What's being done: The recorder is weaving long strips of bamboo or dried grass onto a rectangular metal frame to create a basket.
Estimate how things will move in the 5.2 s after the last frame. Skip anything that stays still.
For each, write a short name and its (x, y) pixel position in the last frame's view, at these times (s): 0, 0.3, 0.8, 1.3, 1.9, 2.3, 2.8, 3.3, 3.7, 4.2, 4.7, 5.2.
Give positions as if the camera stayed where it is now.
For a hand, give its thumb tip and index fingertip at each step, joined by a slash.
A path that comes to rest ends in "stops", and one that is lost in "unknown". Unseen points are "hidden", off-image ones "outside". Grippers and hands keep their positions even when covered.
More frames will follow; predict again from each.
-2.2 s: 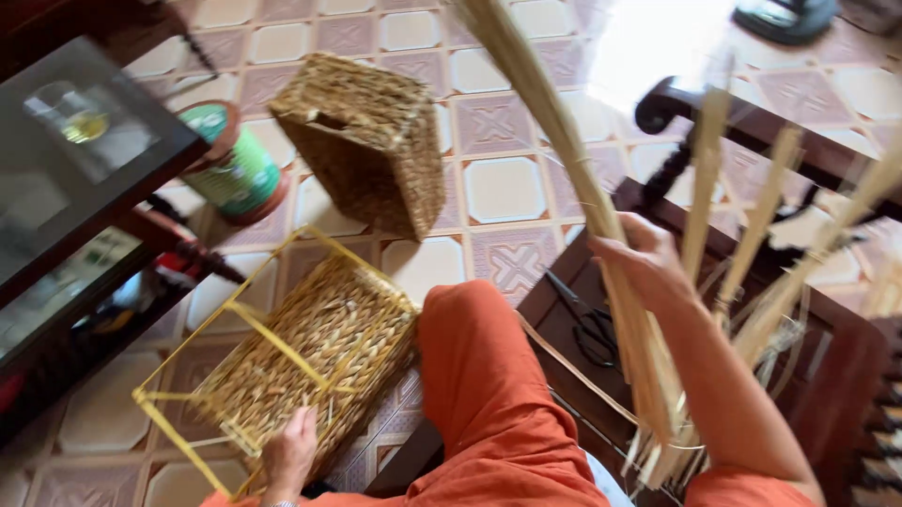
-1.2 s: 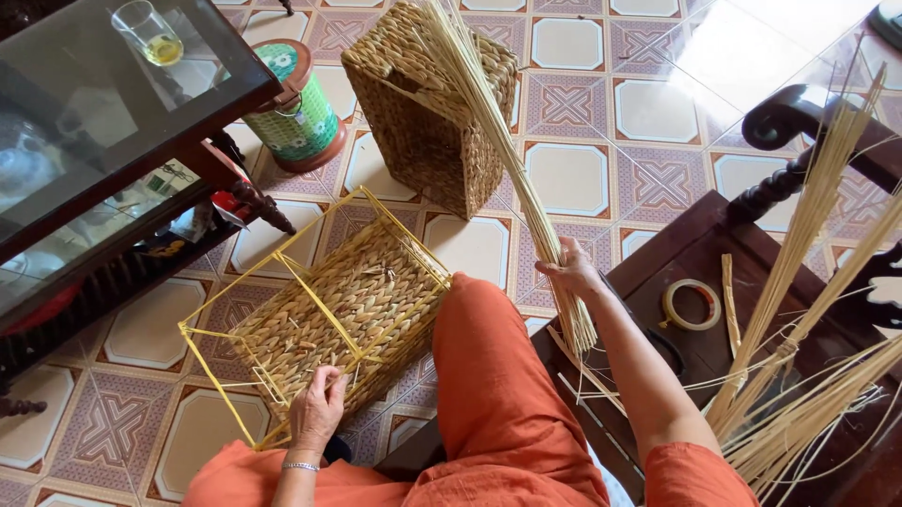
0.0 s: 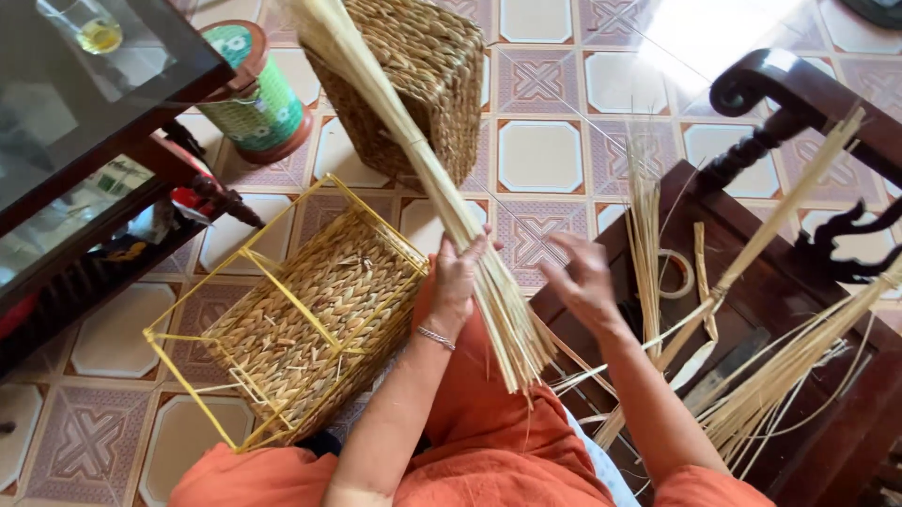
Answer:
thick tied bundle of bamboo strips: (434, 183) (413, 183) (404, 137) (419, 173) (424, 156) (470, 105) (559, 112) (514, 135) (450, 188) stops
loose bunch of thin bamboo strip bundles: (747, 338) (747, 338) (889, 322) (817, 387) (817, 387) hidden hidden hidden hidden hidden hidden hidden
long pale bamboo strip: hidden hidden hidden hidden hidden (427, 207) (83, 273) (231, 284) (233, 299) (266, 283) (295, 286) (321, 262)
left hand: (483, 236)/(474, 220) (466, 238)/(455, 224) (464, 237)/(456, 229) (435, 236)/(451, 239) (432, 250)/(429, 242) (396, 283)/(398, 287) (254, 395)/(260, 389) (318, 371)/(319, 370) (326, 372)/(325, 368) (268, 454)/(261, 445) outside outside
right hand: (545, 270)/(553, 239) (638, 330)/(679, 307) (790, 350)/(829, 347) (642, 265)/(647, 255) (448, 253)/(444, 247) (486, 198)/(490, 194) (573, 206)/(579, 204) (552, 256)/(579, 222) (449, 281)/(445, 272) (368, 370)/(364, 370) (378, 375)/(374, 374) (398, 382)/(391, 376)

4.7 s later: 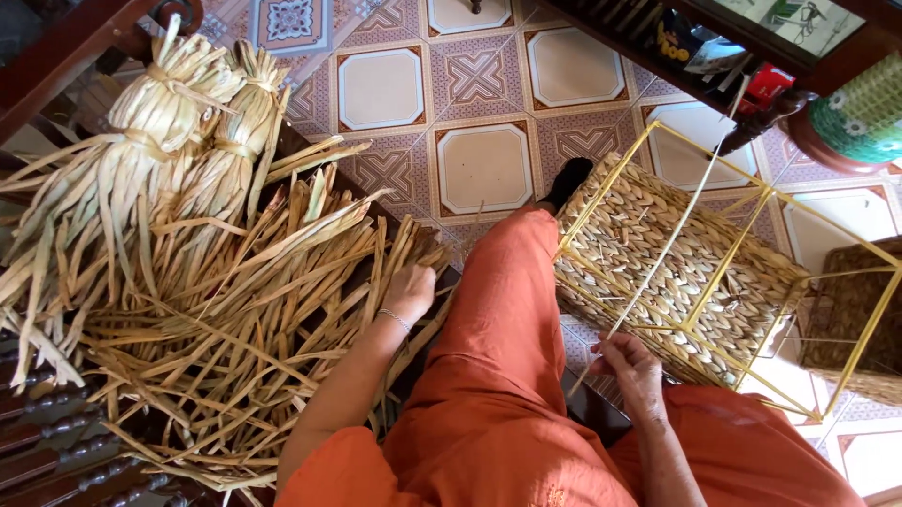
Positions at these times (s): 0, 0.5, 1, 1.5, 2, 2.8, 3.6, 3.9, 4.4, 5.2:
long pale bamboo strip: (674, 232) (704, 251) (718, 296) (734, 264) stops
flat dried water hyacinth strand: (420, 261) (487, 199) (571, 199) (623, 371) (571, 370) (563, 365) (573, 364) (603, 277) (631, 245) (614, 272)
left hand: (420, 285)/(421, 290) (480, 219)/(480, 218) (562, 222)/(561, 225) (611, 369)/(609, 364) (552, 243)/(556, 240) (561, 252)/(554, 252) (561, 252)/(561, 250) (562, 266)/(570, 252) (568, 259)/(568, 263) (561, 268)/(576, 252)
right hand: (606, 344)/(603, 337) (594, 361)/(596, 350) (601, 369)/(608, 364) (703, 290)/(679, 272) (574, 280)/(566, 284) (565, 267)/(559, 274) (586, 266)/(568, 281) (664, 220)/(633, 215) (589, 281)/(588, 282) (701, 224)/(668, 221)

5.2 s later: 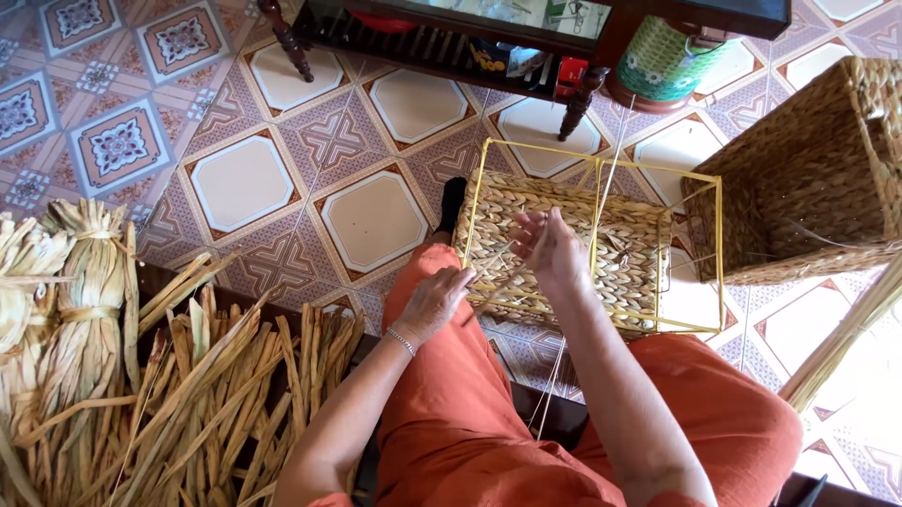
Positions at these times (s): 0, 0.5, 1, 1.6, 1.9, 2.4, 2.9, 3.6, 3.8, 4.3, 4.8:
long pale bamboo strip: (595, 232) (595, 232) (595, 232) (595, 232) (595, 232) (590, 247) (372, 107) (494, 158) (442, 152) (451, 153) (454, 155)
flat dried water hyacinth strand: (507, 279) (531, 270) (476, 317) (498, 238) (496, 277) (463, 320) (475, 326) (516, 306) (517, 298) (528, 231) (503, 214)
left hand: (464, 291)/(469, 273) (473, 284)/(473, 283) (458, 291)/(462, 263) (463, 287)/(473, 278) (471, 289)/(471, 291) (560, 340)/(542, 341) (482, 222)/(480, 223) (475, 274)/(473, 270) (476, 277)/(472, 268) (478, 286)/(473, 282) (476, 285)/(483, 282)
right hand: (556, 212)/(530, 218) (499, 293)/(494, 298) (480, 328)/(481, 333) (536, 213)/(504, 219) (474, 323)/(477, 305) (471, 340)/(470, 340) (472, 342)/(472, 343) (524, 275)/(515, 288) (520, 255)/(502, 266) (547, 224)/(516, 225) (469, 310)/(468, 303)

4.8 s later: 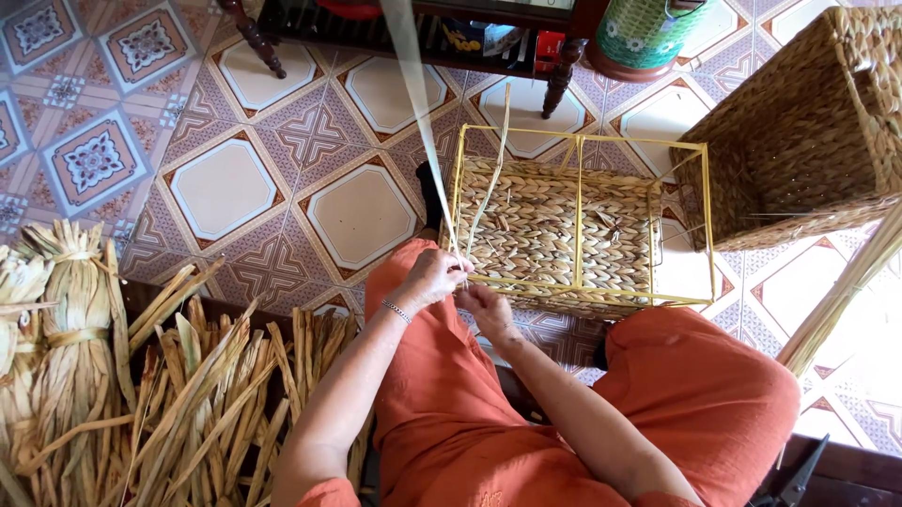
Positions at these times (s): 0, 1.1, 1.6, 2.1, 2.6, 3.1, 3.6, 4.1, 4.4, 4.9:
long pale bamboo strip: (427, 141) (414, 135) (360, 135) (497, 151) (460, 136) (471, 137) (485, 135) (469, 130) (630, 203) (453, 121)
flat dried water hyacinth strand: (486, 197) (469, 292) (573, 275) (557, 253) (520, 266) (521, 243) (507, 260) (512, 239) (508, 278) (499, 297)
left hand: (464, 272)/(470, 268) (459, 273)/(467, 272) (466, 278)/(466, 268) (466, 277)/(469, 267) (464, 284)/(472, 267) (471, 282)/(474, 262) (472, 283)/(477, 278) (476, 285)/(478, 265) (470, 284)/(475, 277) (468, 266)/(470, 254)
right hand: (460, 298)/(458, 290) (460, 306)/(459, 309) (489, 254)/(506, 256) (482, 258)/(499, 248) (475, 307)/(484, 293) (488, 249)/(502, 250) (476, 308)/(490, 280) (503, 253)/(510, 250) (498, 270)/(504, 276) (495, 327)/(498, 323)

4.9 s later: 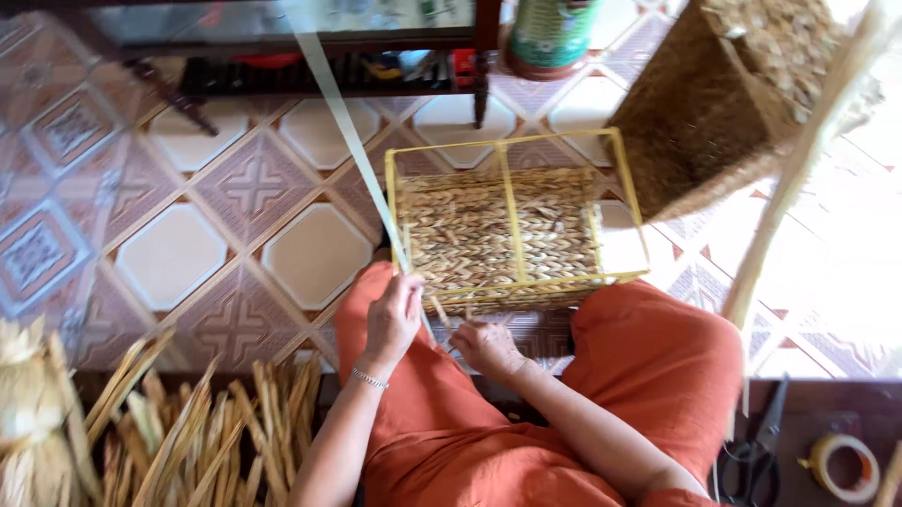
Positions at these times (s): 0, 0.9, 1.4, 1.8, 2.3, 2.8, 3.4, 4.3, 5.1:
thick tied bundle of bamboo strips: (789, 183) (774, 191) (709, 192) (631, 193) (699, 176) (784, 172) (850, 201) (791, 200) (763, 260)
long pale bamboo strip: (359, 158) (325, 147) (334, 171) stops
flat dried water hyacinth strand: (441, 313) (468, 323) (468, 323) (468, 323) (468, 323) (468, 323) (468, 323) (468, 323) (455, 326)
long pale bamboo strip: hidden hidden hidden (600, 289) (546, 332) (582, 341) (536, 321) (295, 157) (396, 181)
left hand: (414, 289)/(412, 277) (432, 293)/(435, 286) (580, 298)/(581, 300) (598, 298)/(594, 298) (555, 319)/(556, 321) (523, 392)/(523, 392) (366, 406)/(369, 402) (400, 286)/(397, 278) (427, 280)/(433, 281)
right hand: (454, 341)/(456, 337) (733, 267)/(746, 266) (688, 238)/(676, 234) (612, 228)/(605, 228) (673, 195)/(664, 204) (756, 194)/(746, 201) (817, 234)/(808, 243) (754, 282)/(784, 272) (464, 334)/(455, 319)

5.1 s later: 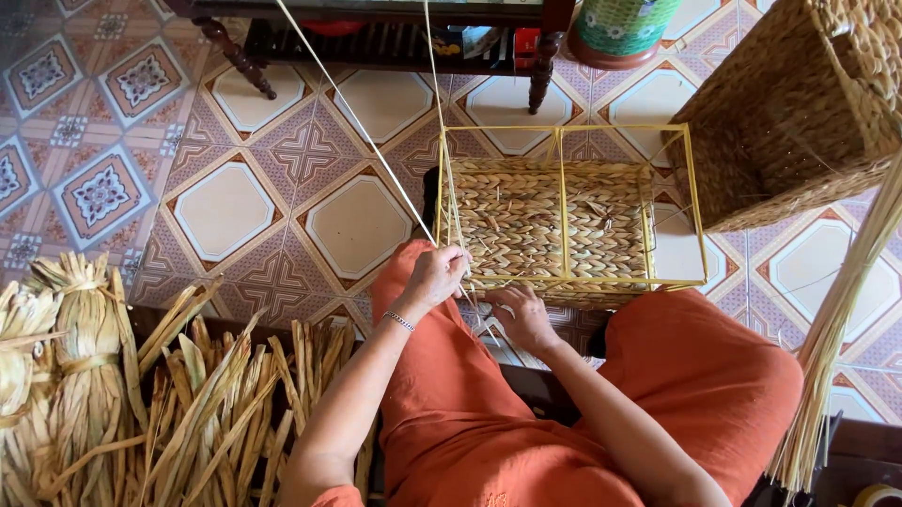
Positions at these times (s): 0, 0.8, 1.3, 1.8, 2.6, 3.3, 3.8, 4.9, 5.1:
flat dried water hyacinth strand: (486, 307) (500, 292) (512, 213) (482, 286) (564, 312) (487, 277) (488, 281) (494, 269) (507, 249)
long pale bamboo strip: (445, 155) (438, 162) (419, 161) (432, 160) (435, 156) (472, 152) (473, 148) (436, 147) (457, 152)
left hand: (464, 258)/(470, 260) (468, 268)/(470, 263) (476, 270)/(482, 264) (470, 270)/(474, 271) (474, 278)/(484, 251) (474, 278)/(481, 274) (467, 281)/(481, 264) (479, 281)/(481, 261) (480, 283)/(483, 268)
right hand: (494, 316)/(486, 300) (511, 235)/(494, 246) (487, 287)/(482, 291) (482, 290)/(488, 285) (494, 269)/(500, 270) (481, 296)/(492, 284) (489, 302)/(493, 298) (500, 274)/(504, 275) (502, 255)/(511, 254)

